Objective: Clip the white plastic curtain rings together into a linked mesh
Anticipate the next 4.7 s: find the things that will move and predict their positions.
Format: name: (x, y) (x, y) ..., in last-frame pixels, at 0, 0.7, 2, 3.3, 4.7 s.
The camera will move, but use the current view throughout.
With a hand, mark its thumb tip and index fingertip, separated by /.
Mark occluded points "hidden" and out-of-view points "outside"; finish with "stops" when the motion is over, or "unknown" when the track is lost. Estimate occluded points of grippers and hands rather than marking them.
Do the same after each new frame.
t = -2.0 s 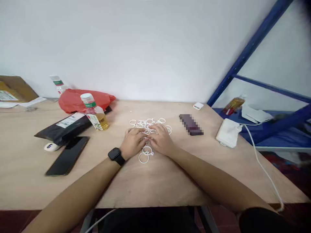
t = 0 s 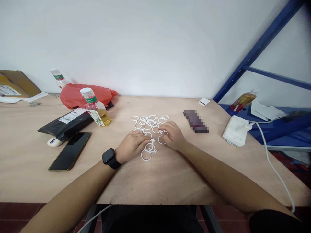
white plastic curtain ring: (150, 145) (152, 153) stops
white plastic curtain ring: (162, 139) (163, 139) (154, 137) (146, 147) (146, 148)
white plastic curtain ring: hidden hidden hidden (160, 133) (156, 137)
left hand: (150, 141)/(152, 141) (156, 157)/(159, 153) (154, 139)/(155, 139) (148, 138)/(148, 138) (153, 138)/(153, 137)
right hand: (164, 133)/(158, 130) (168, 137)/(164, 136) (156, 137)/(153, 137) (164, 132)/(158, 130) (157, 134)/(156, 135)

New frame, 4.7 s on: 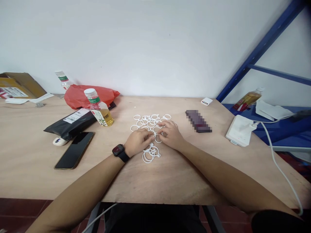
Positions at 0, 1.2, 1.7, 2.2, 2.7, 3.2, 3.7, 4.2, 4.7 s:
right hand: (159, 134)/(158, 135) (157, 139)/(156, 141) (155, 140)/(158, 143) (156, 140)/(158, 143) (157, 137)/(157, 139) (160, 133)/(158, 127) (160, 132)/(158, 132) (158, 138)/(155, 136) (160, 134)/(156, 133)

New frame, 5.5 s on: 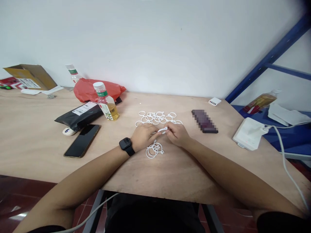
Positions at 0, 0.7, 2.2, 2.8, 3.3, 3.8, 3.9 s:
white plastic curtain ring: (163, 130) (172, 132) hidden hidden hidden hidden hidden
white plastic curtain ring: hidden hidden (167, 128) (158, 126) (156, 127) (163, 132) (164, 136)
left hand: (162, 133)/(158, 134) (155, 122)/(155, 124) (156, 127)/(157, 122) (157, 126)/(161, 124) (155, 126)/(159, 127) (153, 125)/(153, 124) (153, 127)/(153, 124)
right hand: (166, 130)/(165, 131) (166, 122)/(163, 116) (166, 125)/(164, 125) (160, 127)/(159, 129) (158, 128)/(155, 130) (162, 129)/(161, 130) (162, 129)/(161, 129)

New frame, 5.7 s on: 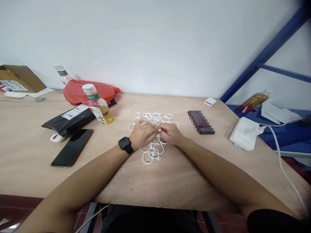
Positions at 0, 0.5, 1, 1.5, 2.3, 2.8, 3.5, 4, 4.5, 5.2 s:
white plastic curtain ring: hidden hidden (136, 126) (151, 127) (159, 132) (160, 133) (157, 137) stops
white plastic curtain ring: hidden hidden hidden hidden hidden hidden (169, 127) (169, 128) (156, 129) (157, 128)
left hand: (157, 132)/(157, 133) (149, 126)/(151, 124) (137, 128)/(139, 125) (153, 129)/(154, 127) (158, 134)/(158, 134) (159, 135)/(157, 135) (153, 137)/(156, 138) (158, 138)/(159, 137) (154, 129)/(159, 128) (154, 127)/(157, 123)
right hand: (162, 132)/(159, 133) (163, 127)/(157, 125) (156, 137)/(155, 139) (156, 130)/(153, 124) (162, 132)/(159, 134) (162, 132)/(158, 135) (175, 124)/(170, 123) (173, 125)/(171, 126) (157, 127)/(155, 124) (158, 126)/(158, 124)

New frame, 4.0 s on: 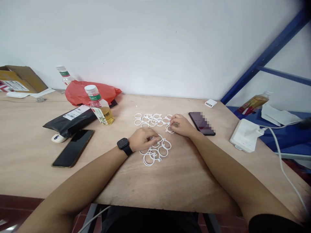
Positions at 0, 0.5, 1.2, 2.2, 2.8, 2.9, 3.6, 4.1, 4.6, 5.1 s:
white plastic curtain ring: (170, 129) (157, 130) (158, 129) (152, 129) (149, 134) (150, 135) (149, 140) hidden hidden hidden
white plastic curtain ring: hidden hidden hidden hidden (173, 121) (174, 121) (172, 121) (155, 128) (152, 131) (152, 133)
left hand: (159, 139)/(160, 139) (155, 130)/(159, 129) (154, 128)/(157, 124) (149, 130)/(156, 128) (146, 130)/(154, 129) (148, 132)/(155, 131) (151, 129)/(155, 128) (154, 130)/(158, 130) (150, 133)/(152, 133) (149, 133)/(153, 134)
right hand: (173, 126)/(171, 127) (158, 128)/(156, 125) (159, 127)/(159, 125) (156, 132)/(155, 129) (172, 121)/(170, 119) (176, 122)/(173, 122) (173, 120)/(171, 120) (158, 130)/(154, 131) (155, 135)/(150, 134) (154, 136)/(151, 136)

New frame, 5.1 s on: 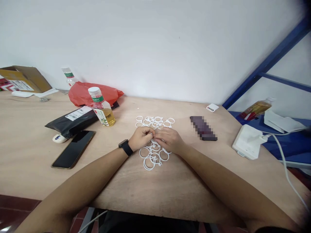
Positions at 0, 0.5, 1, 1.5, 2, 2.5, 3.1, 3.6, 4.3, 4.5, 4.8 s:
white plastic curtain ring: hidden hidden (170, 131) (168, 129) (157, 132) (159, 135) (165, 136) hidden hidden hidden hidden
white plastic curtain ring: hidden hidden hidden hidden hidden hidden (145, 128) (146, 127) (156, 134) (159, 135) (162, 137)
left hand: (150, 136)/(154, 137) (149, 134)/(153, 136) (152, 138)/(157, 135) (152, 127)/(154, 127) (158, 134)/(160, 135) (161, 138)/(162, 136) (142, 124)/(146, 122) (148, 128)/(148, 128) (157, 135)/(158, 134) (159, 138)/(158, 136) (160, 139)/(160, 138)
right hand: (155, 139)/(152, 139) (161, 135)/(158, 131) (171, 128)/(168, 126) (171, 125)/(167, 121) (161, 133)/(156, 130) (163, 134)/(159, 134) (169, 132)/(162, 131) (162, 132)/(159, 129) (161, 135)/(156, 133) (164, 135)/(158, 134) (166, 133)/(159, 135)

